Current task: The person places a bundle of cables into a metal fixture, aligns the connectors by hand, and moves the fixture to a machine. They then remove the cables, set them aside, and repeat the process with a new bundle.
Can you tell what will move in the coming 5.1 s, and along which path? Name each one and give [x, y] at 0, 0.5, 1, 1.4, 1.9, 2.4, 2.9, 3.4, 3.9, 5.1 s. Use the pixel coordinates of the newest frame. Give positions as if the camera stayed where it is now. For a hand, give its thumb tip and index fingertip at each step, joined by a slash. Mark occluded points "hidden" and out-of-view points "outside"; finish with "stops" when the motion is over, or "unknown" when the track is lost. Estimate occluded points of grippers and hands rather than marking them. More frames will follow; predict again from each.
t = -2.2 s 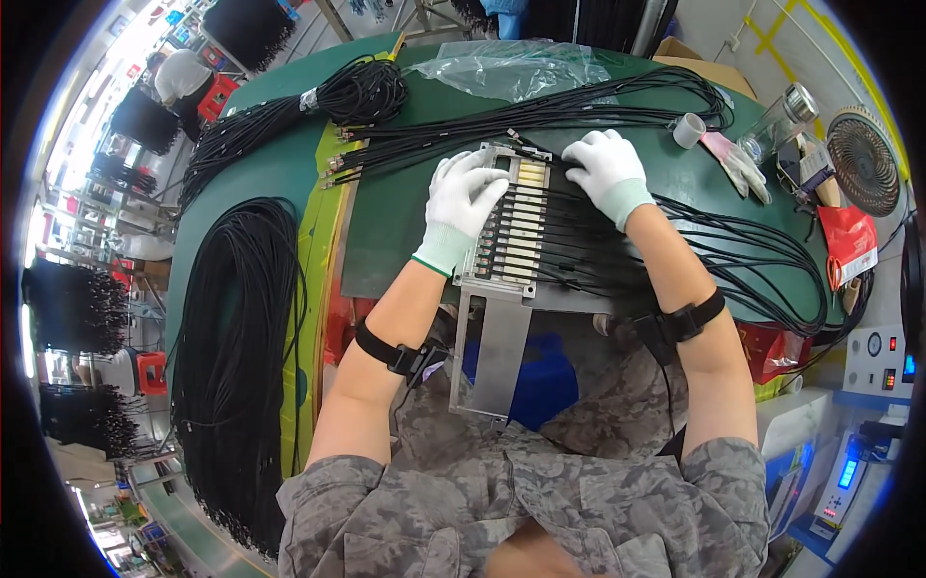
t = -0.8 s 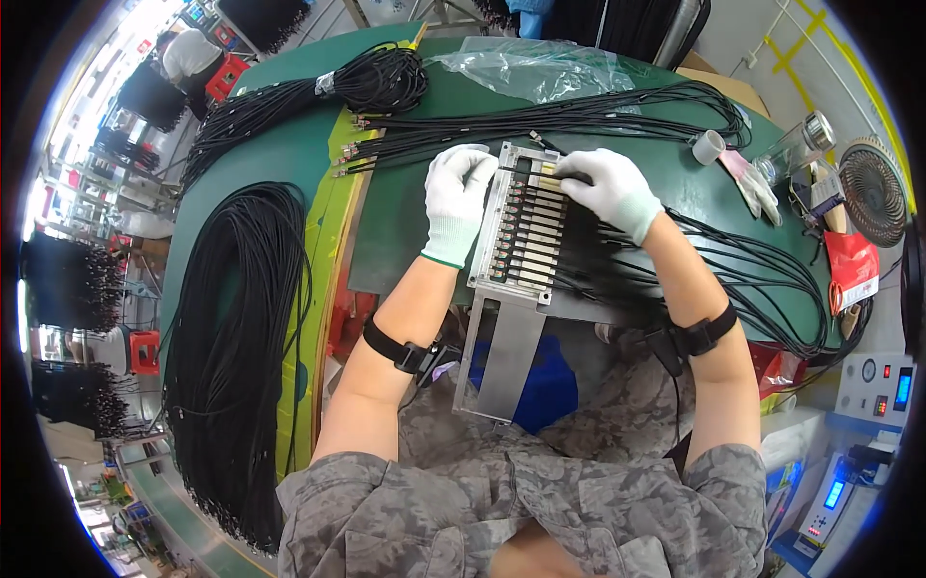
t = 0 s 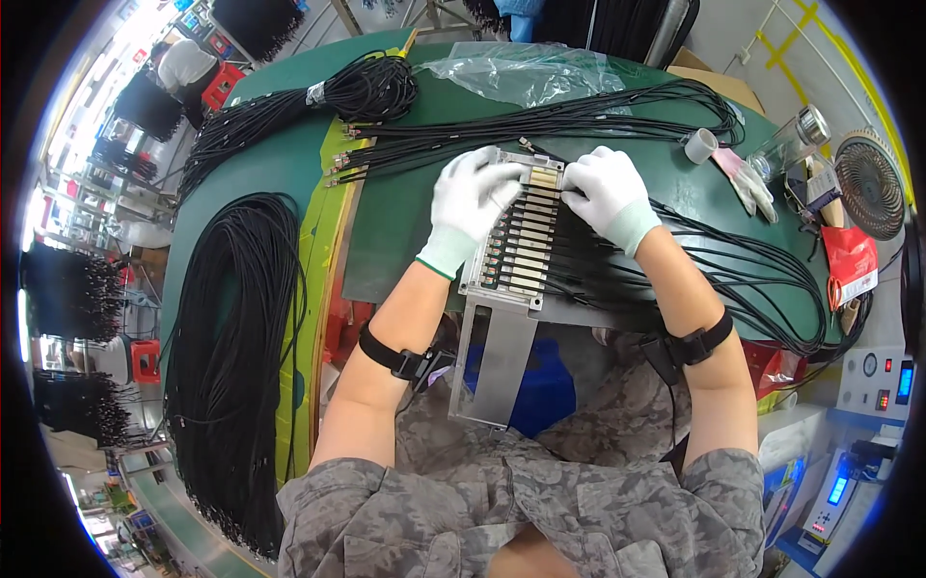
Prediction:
left hand: [511, 185]/[509, 170] [531, 201]/[527, 183] [515, 183]/[506, 182] [491, 166]/[485, 165] [485, 164]/[484, 161] unknown
right hand: [568, 194]/[574, 188] [586, 171]/[588, 161] [532, 196]/[534, 186] [565, 179]/[562, 171] [568, 169]/[565, 162] [566, 171]/[559, 168] [565, 183]/[554, 176] [589, 170]/[582, 159] [563, 184]/[562, 175] [571, 184]/[555, 171]

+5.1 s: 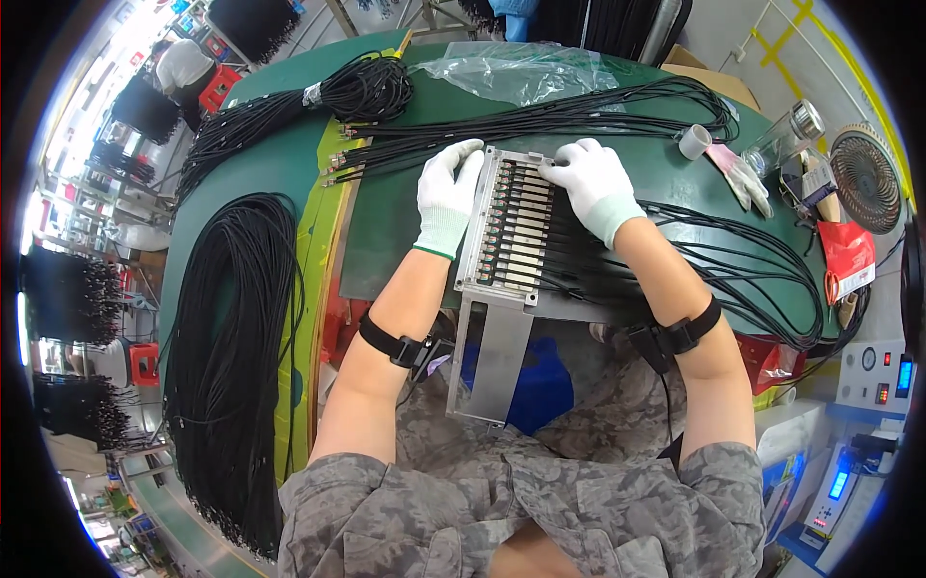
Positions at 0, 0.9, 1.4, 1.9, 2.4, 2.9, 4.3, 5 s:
hinged metal cable fixture: [508, 237] [508, 237] [517, 224] [517, 224] [517, 224] [517, 224] [624, 242] hidden
hinged metal cable fixture: hidden hidden hidden [764, 513] [756, 497] [781, 476] [545, 313] [544, 199]
bundle of black cables: [709, 260] [724, 279] [724, 279] [724, 279] [724, 279] [724, 279] [809, 316] [755, 548]
bundle of black cables: hidden hidden hidden [688, 513] [683, 503] [706, 495] [626, 417] [615, 370]
left hand: [474, 156]/[471, 144] [447, 214]/[448, 193] [443, 218]/[443, 195] [387, 214]/[401, 196] [413, 229]/[431, 209] [530, 304]/[544, 271] [494, 321]/[509, 277] [490, 193]/[504, 180]
right hand: [566, 182]/[550, 169] [509, 359]/[479, 339] [605, 243]/[612, 204] [767, 515]/[766, 522] [757, 533]/[751, 538] [793, 518]/[792, 513] [670, 255]/[711, 225] unknown

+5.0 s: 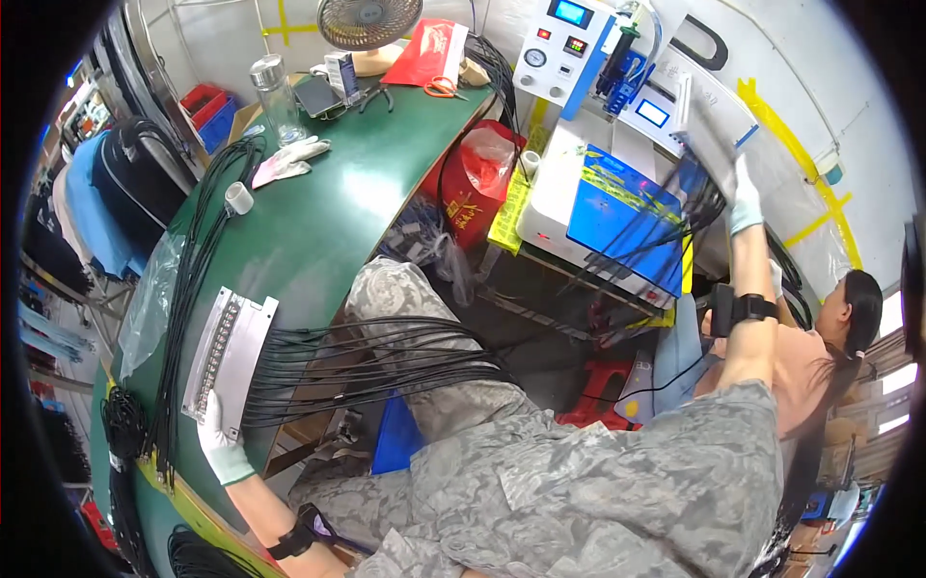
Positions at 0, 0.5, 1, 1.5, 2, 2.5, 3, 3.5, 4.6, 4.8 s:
hinged metal cable fixture: [706, 137] [633, 200] [634, 192] [634, 175] [634, 175] [634, 175] hidden hidden hidden hidden
hinged metal cable fixture: [229, 357] [223, 373] [217, 377] [218, 377] [219, 377] [238, 373] [241, 363] [218, 407] [237, 396] [237, 395]
bundle of black cables: [658, 231] [625, 282] [609, 283] [613, 276] [613, 276] hidden hidden hidden hidden hidden
bundle of black cables: [376, 361] [387, 369] [391, 376] [390, 377] [389, 378] [380, 371] [377, 364] [350, 408] [313, 384] [342, 390]
left hand: [207, 398]/[207, 379] [201, 409]/[204, 393] [197, 416]/[203, 401] unknown
right hand: [737, 149]/[721, 149] [667, 203]/[670, 224] [663, 203]/[675, 214] [683, 261]/[684, 254] [677, 272]/[679, 271] [400, 207]/[402, 215] [268, 300]/[290, 296] [201, 322]/[221, 327] [294, 376]/[304, 400] [332, 404]/[343, 421]

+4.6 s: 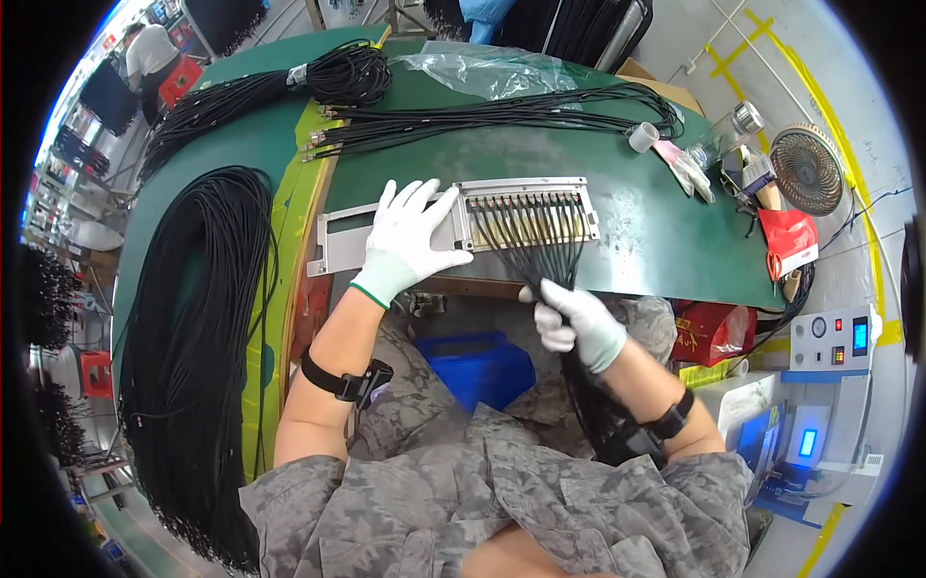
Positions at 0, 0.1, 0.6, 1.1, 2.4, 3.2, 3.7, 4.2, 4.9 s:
hinged metal cable fixture: [499, 218] [501, 219] [500, 222] [500, 222] [465, 232] stops
bundle of black cables: [561, 303] [549, 326] [560, 387] [523, 243] hidden hidden hidden hidden hidden
left hand: [463, 256]/[452, 188] [464, 257]/[453, 188] [561, 404]/[582, 329] [282, 124]/[314, 125] [259, 240]/[249, 240] [197, 216]/[202, 219] [188, 222]/[197, 221] [201, 219]/[202, 221] [201, 197]/[206, 202]
right hand: [552, 276]/[525, 293] [531, 320]/[512, 334] [554, 395]/[532, 401] [651, 318]/[660, 302] [515, 232]/[506, 185] stops

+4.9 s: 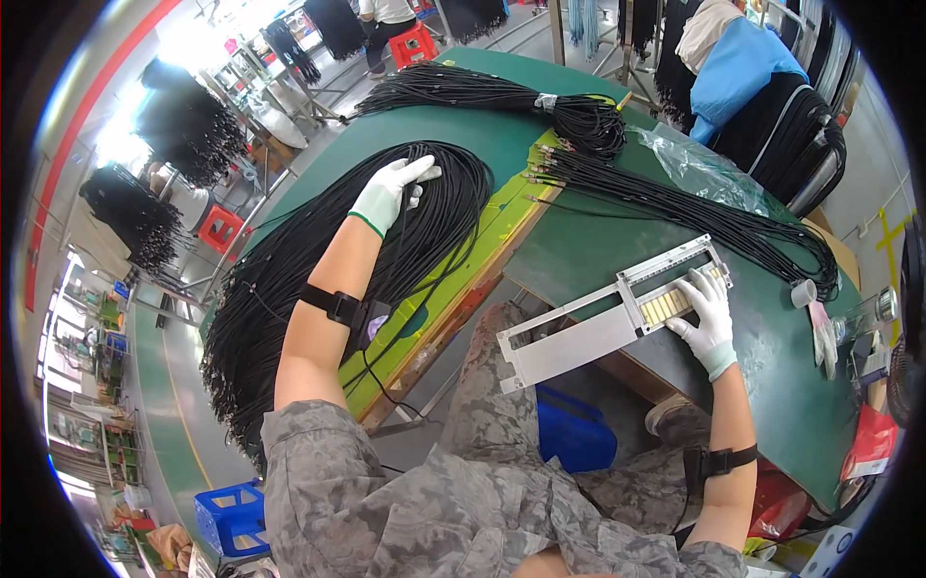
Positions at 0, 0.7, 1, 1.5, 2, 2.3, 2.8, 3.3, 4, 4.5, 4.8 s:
hinged metal cable fixture: [637, 306] [640, 302] [640, 302] [640, 302] [640, 302] [640, 302] [640, 302] [642, 306] [650, 316] [657, 305] [647, 320]
bundle of black cables: [405, 199] [406, 212] [437, 250] [356, 219] [412, 208] [614, 296] [757, 374] [757, 380] [772, 379] [763, 363] [766, 364]
left hand: [429, 156]/[428, 162] [430, 208]/[435, 215] [470, 281]/[463, 256] [358, 214]/[341, 179] [226, 227]/[223, 203] [351, 234]/[362, 206] [668, 302]/[702, 269] [578, 325]/[592, 285] [592, 358]/[599, 320] [643, 333]/[635, 326] [622, 306]/[618, 304]
right hand: [667, 325]/[681, 283] [638, 262]/[625, 235] [442, 237]/[435, 242] [332, 257]/[368, 291] [823, 178]/[788, 158] [838, 306]/[828, 304] [857, 393]/[870, 392] [680, 330]/[699, 297] [694, 337]/[702, 326] [647, 352]/[651, 341] [671, 347]/[675, 340]

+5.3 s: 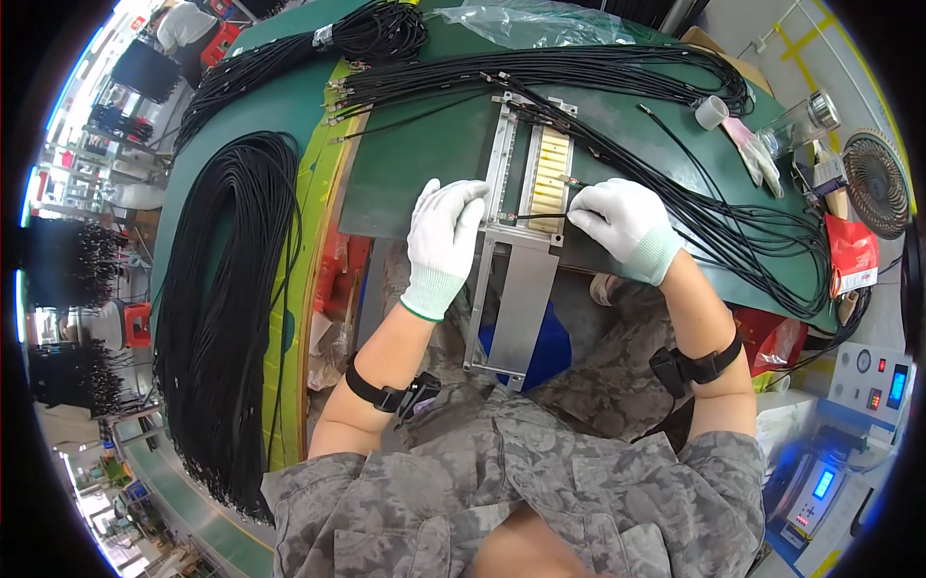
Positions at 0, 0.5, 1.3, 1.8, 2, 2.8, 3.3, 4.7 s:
bundle of black cables: [694, 210] [697, 217] [696, 213] [697, 215] [705, 220] [706, 225] stops
left hand: [476, 203]/[479, 190] [542, 247]/[546, 217] [487, 193]/[484, 188] [523, 219]/[526, 192] [546, 246]/[548, 213] [548, 244]/[548, 215] [511, 197]/[501, 193] [542, 221]/[543, 202]
right hand: [575, 217]/[580, 215] [581, 191]/[586, 181] [581, 213]/[585, 207] [578, 226]/[581, 217] [583, 157]/[590, 140] [579, 176]/[586, 170] [581, 195]/[584, 187] [597, 160]/[604, 158]

